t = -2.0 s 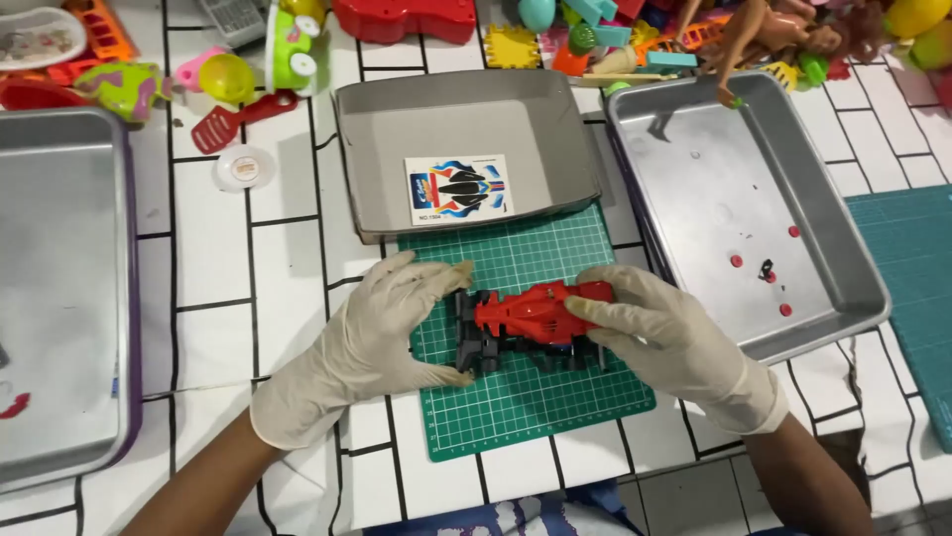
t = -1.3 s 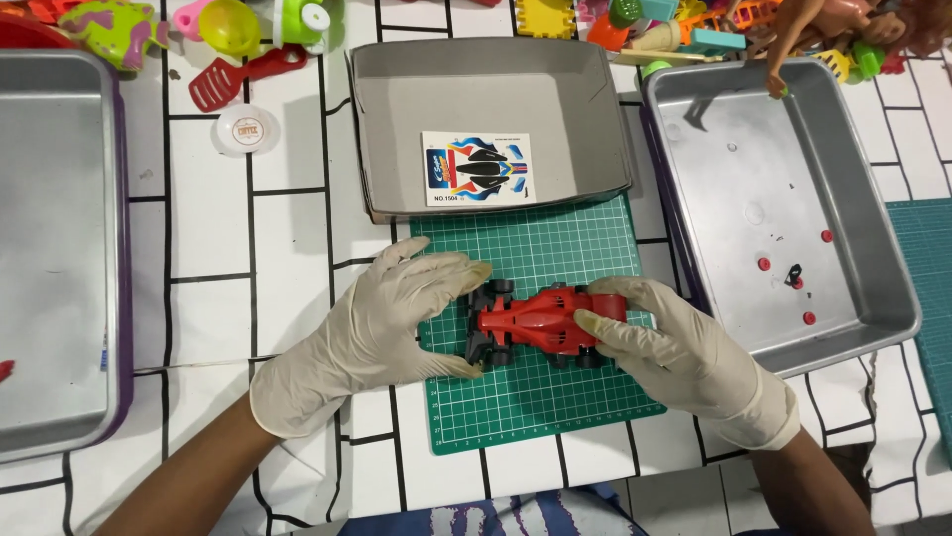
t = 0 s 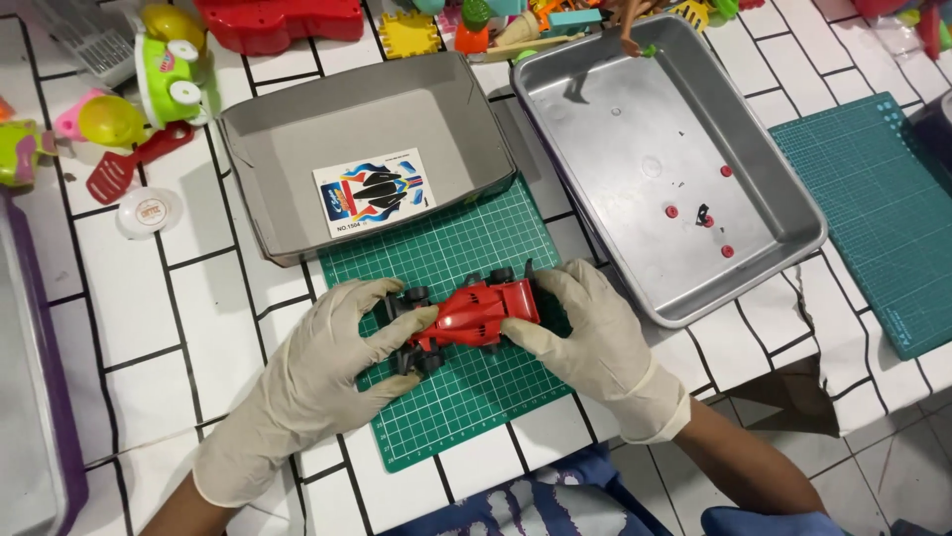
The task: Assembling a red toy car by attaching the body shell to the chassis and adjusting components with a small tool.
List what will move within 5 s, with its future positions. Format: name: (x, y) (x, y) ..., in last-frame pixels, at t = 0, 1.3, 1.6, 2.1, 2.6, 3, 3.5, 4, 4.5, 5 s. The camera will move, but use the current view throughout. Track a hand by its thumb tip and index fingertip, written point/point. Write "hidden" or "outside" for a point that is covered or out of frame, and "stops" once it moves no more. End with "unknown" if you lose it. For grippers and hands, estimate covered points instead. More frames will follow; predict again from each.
red and black toy car: (466, 319) (457, 316) (440, 312) (440, 315) (443, 297) (451, 299) (448, 297) (442, 326) (446, 335) (432, 339)
small black body clip: (701, 216) hidden hidden (794, 149) (497, 314) hidden hidden hidden hidden hidden
left hand: (419, 376)/(429, 308) (436, 307)/(428, 280) (428, 304)/(417, 269) (436, 309)/(423, 273) (432, 296)/(417, 275) (433, 294)/(418, 276) (448, 318)/(415, 275) (450, 321)/(427, 291) (431, 310)/(431, 289) (436, 315)/(420, 295)
right hand: (509, 330)/(532, 278) (572, 322)/(603, 186) (706, 218)/(697, 207) (799, 132)/(831, 110) (501, 336)/(519, 315) (456, 314)/(466, 297) (503, 316)/(488, 295) (470, 328)/(455, 306) (454, 347)/(459, 314) (431, 335)/(454, 325)

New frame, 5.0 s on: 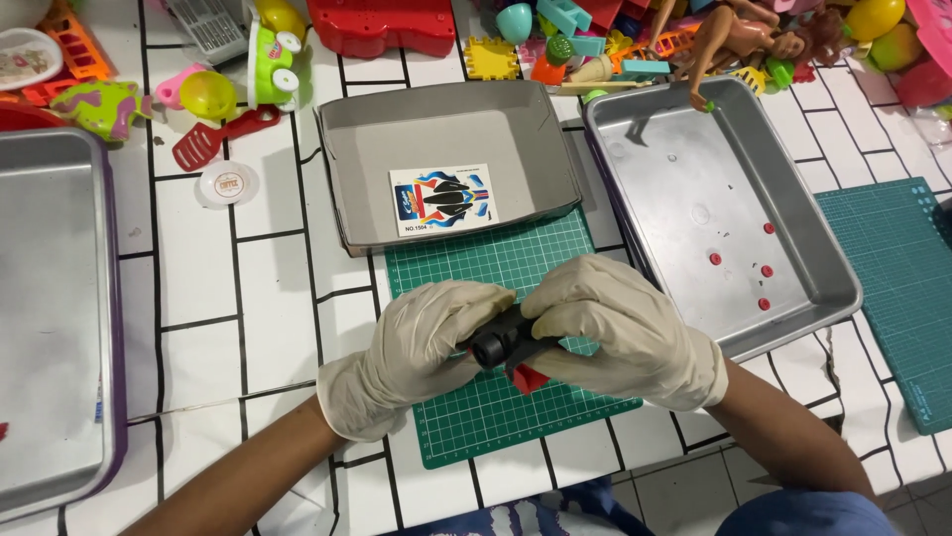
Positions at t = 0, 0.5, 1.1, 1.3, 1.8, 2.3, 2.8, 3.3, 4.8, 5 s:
red and black toy car: (509, 341) (496, 280) (463, 327) (455, 317) (465, 331) (472, 337) (477, 327) (469, 329) (474, 336) (474, 336)
small red guide roller: (763, 304) hidden hidden hidden hidden (561, 310) (554, 313) (557, 318) (555, 277) (555, 277)
left hand: (504, 320)/(501, 298) (508, 316)/(499, 259) (485, 307)/(447, 288) (484, 317)/(446, 287) (476, 382)/(489, 295) (488, 385)/(501, 304) (493, 410)/(489, 282) (481, 415)/(471, 294) (485, 389)/(480, 298) (483, 385)/(481, 296)
right hand: (513, 337)/(542, 330) (715, 259)/(724, 230) (780, 302)/(757, 299) (806, 268)/(790, 270) (560, 312)/(565, 299) (576, 302)/(565, 300) (559, 314)/(560, 307) (561, 324)/(566, 317) (573, 341)/(613, 355) (657, 329)/(677, 341)

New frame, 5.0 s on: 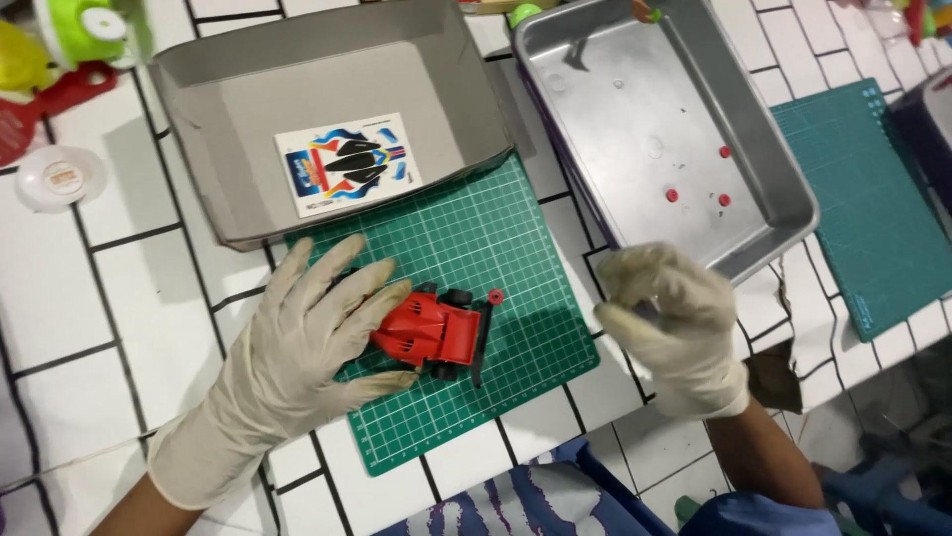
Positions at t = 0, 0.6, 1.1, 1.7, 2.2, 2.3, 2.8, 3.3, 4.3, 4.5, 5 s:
red and black toy car: (405, 326) (429, 306) (418, 302) (426, 311) stops
small red guide roller: (724, 199) (653, 243) (573, 293) (510, 326) (517, 329) stops
left hand: (423, 378)/(403, 283) (456, 339)/(439, 279) (460, 333)/(433, 271) (460, 332)/(434, 270) (461, 337)/(435, 269) (459, 334)/(433, 272) (355, 329)/(331, 273) (354, 366)/(327, 323) (355, 371)/(357, 319) stops
right hand: (606, 294)/(627, 307) (734, 205)/(723, 193) (574, 318)/(585, 289) (512, 337)/(514, 327) (532, 354)/(571, 357) (588, 332)/(610, 341) (731, 166)/(727, 152) (732, 156)/(730, 160) (353, 257)/(357, 265) (361, 267)/(366, 270) (361, 287)/(356, 283)

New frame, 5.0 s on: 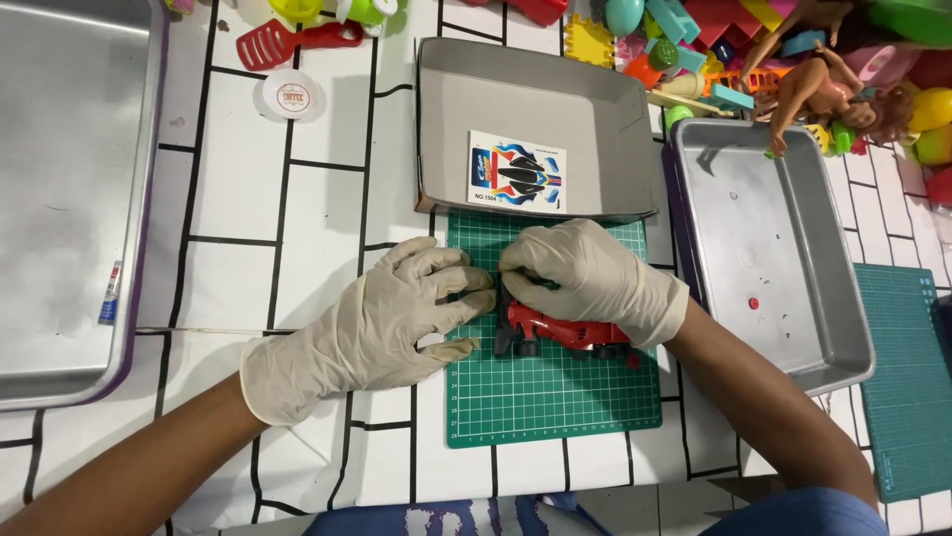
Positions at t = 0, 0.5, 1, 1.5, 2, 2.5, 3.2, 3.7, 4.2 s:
small red guide roller: (753, 302) (753, 302) (756, 302) (760, 302) (604, 343) (363, 408) hidden hidden (511, 352)
left hand: (481, 347)/(492, 303) (480, 347)/(490, 303) (477, 339)/(487, 303) (485, 332)/(499, 303) (493, 329)/(497, 305) (483, 328)/(491, 308) (440, 270)/(458, 274) (467, 313)/(460, 299) (480, 351)/(494, 330)
right hand: (507, 277)/(503, 272) (512, 281)/(504, 275) (579, 255)/(563, 241) (773, 311)/(764, 297) (743, 259)/(734, 266) (525, 353)/(530, 359) (343, 386)/(333, 380) (577, 357)/(501, 403) (517, 360)/(518, 358)

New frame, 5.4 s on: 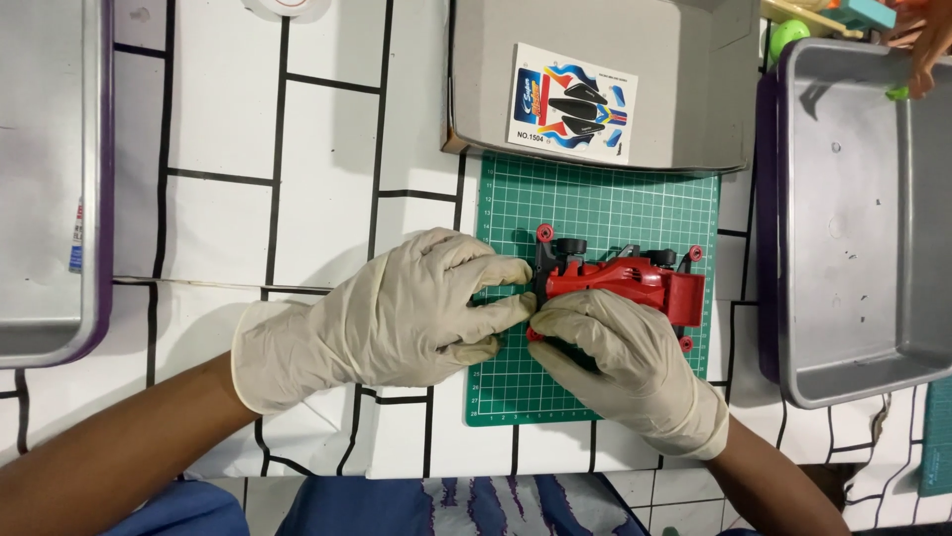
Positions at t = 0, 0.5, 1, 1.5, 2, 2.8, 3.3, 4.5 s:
small red guide roller: (533, 335) (533, 334) (547, 331) (561, 326) (576, 322) (562, 314) (549, 333) (536, 343)
left hand: (502, 331)/(518, 307) (503, 343)/(521, 308) (504, 337)/(527, 305) (506, 340)/(533, 303) (511, 329)/(544, 324) (528, 349)/(519, 288) (502, 346)/(526, 314) (507, 337)/(530, 303)
right hand: (530, 337)/(539, 326) (531, 335)/(541, 324) (549, 325)/(557, 327) (543, 337)/(551, 331) (589, 307)/(592, 318) (565, 309)/(575, 316) (550, 336)/(565, 335) (531, 348)/(541, 328)

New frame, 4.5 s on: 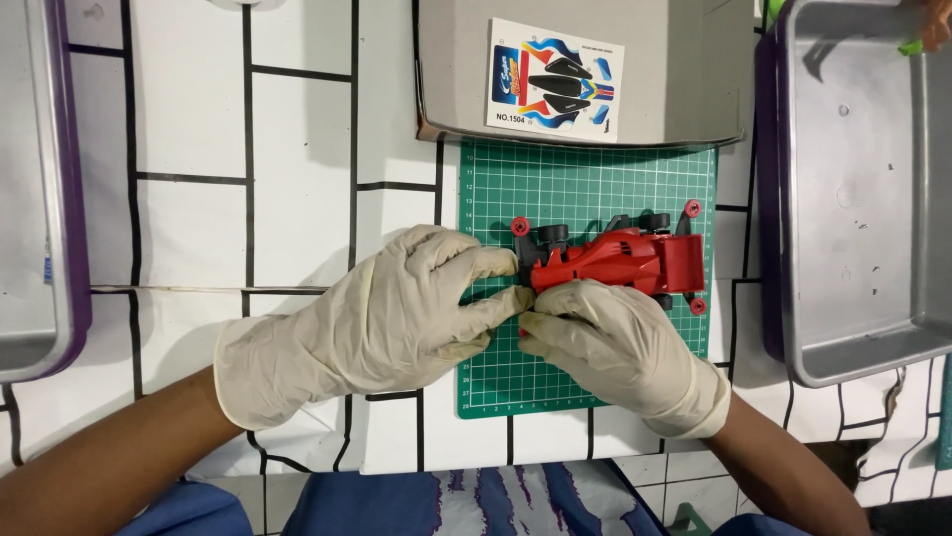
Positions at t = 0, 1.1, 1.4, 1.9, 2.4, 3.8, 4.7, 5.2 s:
small red guide roller: (524, 333) (528, 331) (532, 331) (528, 332) (523, 333) hidden (532, 335) (542, 337)
right hand: (521, 338)/(528, 318) (519, 347)/(540, 323) (514, 365)/(537, 311) (526, 341)/(534, 330) (520, 336)/(532, 326) (522, 338)/(532, 331) (541, 341)/(545, 333) outside

